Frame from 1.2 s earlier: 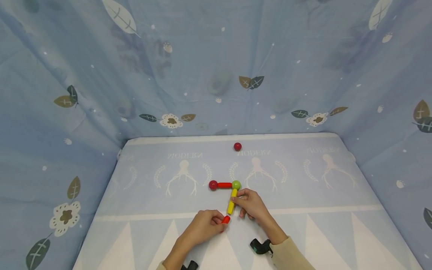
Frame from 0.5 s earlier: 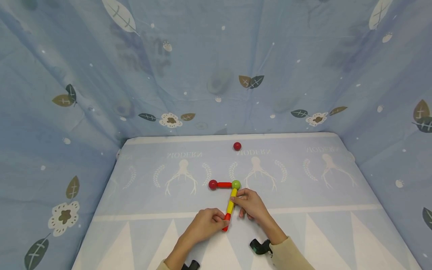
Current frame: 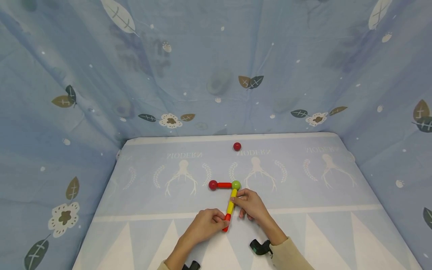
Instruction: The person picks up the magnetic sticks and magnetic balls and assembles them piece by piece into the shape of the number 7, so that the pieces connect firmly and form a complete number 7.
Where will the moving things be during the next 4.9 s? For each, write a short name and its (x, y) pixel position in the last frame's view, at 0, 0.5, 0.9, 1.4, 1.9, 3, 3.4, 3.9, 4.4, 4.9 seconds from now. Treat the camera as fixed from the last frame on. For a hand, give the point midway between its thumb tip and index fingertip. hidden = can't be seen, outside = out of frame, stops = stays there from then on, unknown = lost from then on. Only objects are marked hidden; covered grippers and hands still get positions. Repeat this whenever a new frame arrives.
red magnetic ball: (237, 146) (237, 146) (237, 146) (237, 146) (237, 146) (240, 143) (235, 149) (218, 174) (212, 195) (212, 214)
left hand: (226, 223) (224, 220) (220, 175) (231, 142) (237, 143) (242, 143) (235, 149) (219, 174) (213, 196) (213, 216)

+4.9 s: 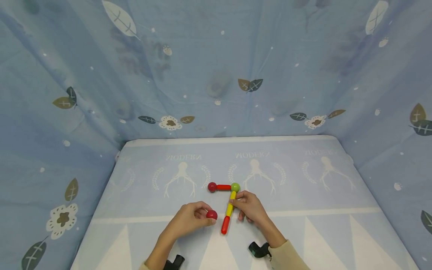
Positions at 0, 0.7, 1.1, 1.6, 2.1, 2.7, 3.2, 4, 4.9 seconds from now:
magnetic stick-and-ball assembly: (233, 196) (233, 196) (233, 196) (233, 196) (233, 195) (233, 195) (233, 195) (234, 194) (232, 170)
red magnetic stick: (225, 225) (225, 225) (225, 225) (225, 225) (225, 225) (225, 225) (225, 225) (226, 224) (227, 195)
red magnetic ball: (211, 216) (215, 238) (218, 237) (220, 237) (220, 238) (220, 239) (220, 239) (222, 238) (225, 207)
left hand: (212, 218) (215, 241) (218, 242) (219, 242) (218, 238) (209, 193) (213, 184) (213, 185) (212, 164)
right hand: (230, 201) (230, 201) (230, 201) (230, 201) (230, 201) (230, 201) (231, 200) (231, 200) (229, 174)

